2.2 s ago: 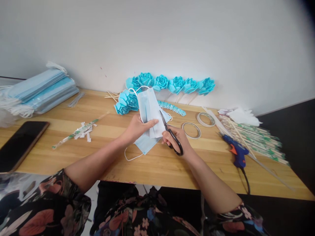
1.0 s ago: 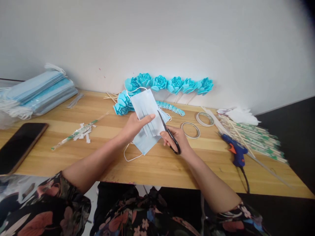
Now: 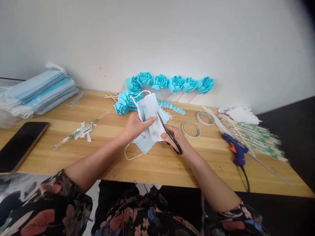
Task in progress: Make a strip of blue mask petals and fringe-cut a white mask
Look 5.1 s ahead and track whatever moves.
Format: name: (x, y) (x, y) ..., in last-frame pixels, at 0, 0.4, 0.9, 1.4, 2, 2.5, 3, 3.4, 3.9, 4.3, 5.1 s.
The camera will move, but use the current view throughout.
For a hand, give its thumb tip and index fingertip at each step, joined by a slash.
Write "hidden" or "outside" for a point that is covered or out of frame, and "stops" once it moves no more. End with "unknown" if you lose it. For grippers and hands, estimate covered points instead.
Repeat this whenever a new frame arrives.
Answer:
left hand: (157, 118)/(153, 117) (155, 114)/(152, 114) (156, 117)/(154, 116) (156, 115)/(153, 116) (156, 115)/(153, 115) (156, 117)/(154, 118) (156, 115)/(153, 119) (155, 116)/(154, 119) (155, 116)/(154, 118) (156, 116)/(154, 118) (152, 111)/(152, 112)
right hand: (159, 134)/(159, 134) (162, 131)/(163, 137) (160, 127)/(158, 128) (158, 129)/(155, 127) (158, 130)/(153, 126) (159, 129)/(154, 127) (161, 127)/(160, 131) (160, 127)/(160, 132) (160, 127)/(162, 134) stops

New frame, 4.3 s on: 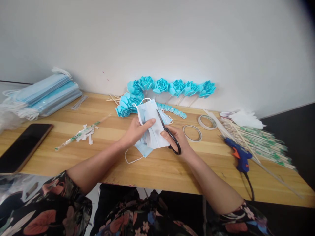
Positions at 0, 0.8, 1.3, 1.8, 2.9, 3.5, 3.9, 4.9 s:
white and pale blue face mask: (153, 123) (152, 123) (151, 125) (154, 130) (155, 130) (155, 130) (148, 130) (155, 137)
black scissors: (166, 130) (166, 131) (165, 132) (166, 132) (166, 131) (166, 131) (165, 131) (189, 123)
left hand: (156, 119)/(155, 121) (153, 115)/(153, 115) (155, 117)/(152, 117) (157, 122)/(155, 122) (159, 122)/(156, 121) (158, 121)/(156, 121) (154, 114)/(150, 117) (161, 128)/(160, 129)
right hand: (160, 131)/(162, 138) (159, 132)/(163, 138) (160, 136)/(159, 136) (160, 133)/(158, 134) (160, 132)/(160, 136) (161, 132)/(162, 137) (161, 134)/(155, 131) (175, 124)/(176, 115)

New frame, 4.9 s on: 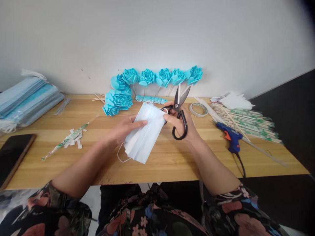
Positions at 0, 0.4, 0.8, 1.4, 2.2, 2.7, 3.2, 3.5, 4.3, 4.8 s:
white and pale blue face mask: (145, 132) (140, 111) (134, 108) (119, 110) (123, 111) stops
black scissors: (177, 112) (172, 113) (169, 116) (175, 111) (156, 122) stops
left hand: (148, 122)/(149, 123) (150, 122)/(152, 118) (141, 111)/(145, 98) (131, 103)/(139, 107) (132, 107)/(144, 112) unknown
right hand: (163, 115)/(164, 106) (160, 115)/(161, 106) (157, 121)/(156, 108) (165, 111)/(163, 104) (150, 123)/(145, 124) (152, 122)/(146, 123) (152, 122)/(147, 124) stops

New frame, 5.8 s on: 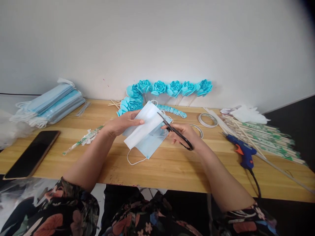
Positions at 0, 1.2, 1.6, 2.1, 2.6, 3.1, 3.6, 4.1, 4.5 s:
white and pale blue face mask: (144, 125) (147, 132) (152, 129) (153, 128) (153, 129) (151, 130) stops
left hand: (144, 120)/(150, 114) (160, 125)/(156, 125) (167, 121)/(163, 122) (169, 120)/(164, 122) (167, 120)/(163, 122) (165, 119)/(161, 122) stops
right hand: (164, 135)/(160, 129) (163, 135)/(167, 136) (169, 134)/(172, 135) (170, 134)/(174, 135) (168, 133)/(176, 136) stops

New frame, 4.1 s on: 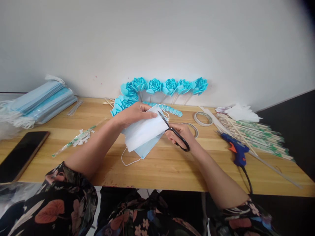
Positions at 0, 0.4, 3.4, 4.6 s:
white and pale blue face mask: (145, 129) (145, 129) (146, 132) (149, 103)
black scissors: (171, 129) (170, 129) (171, 131) (175, 122)
left hand: (159, 116)/(156, 121) (159, 116)/(156, 120) (163, 122)/(156, 126) (139, 90)/(137, 91)
right hand: (161, 132)/(171, 137) (161, 132)/(171, 137) (160, 133)/(166, 137) (171, 119)/(164, 124)

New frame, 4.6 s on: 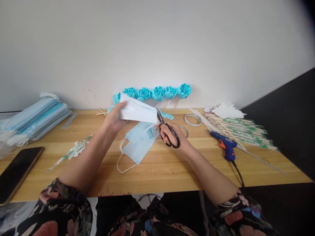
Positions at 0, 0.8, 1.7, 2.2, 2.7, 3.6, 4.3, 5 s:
white and pale blue face mask: (139, 110) (129, 104) (132, 105) (137, 105) stops
black scissors: (164, 125) (160, 131) (160, 131) (162, 130) stops
left hand: (128, 100)/(127, 101) (143, 109)/(141, 109) (146, 112)/(143, 112) (151, 112)/(148, 111) (151, 112)/(149, 112) (149, 111)/(147, 109) stops
right hand: (159, 123)/(155, 128) (160, 130)/(149, 133) (154, 132)/(148, 132) (157, 130)/(150, 130) (155, 130)/(150, 130) (155, 130)/(150, 132) (155, 129)/(151, 133) (154, 130)/(152, 134)

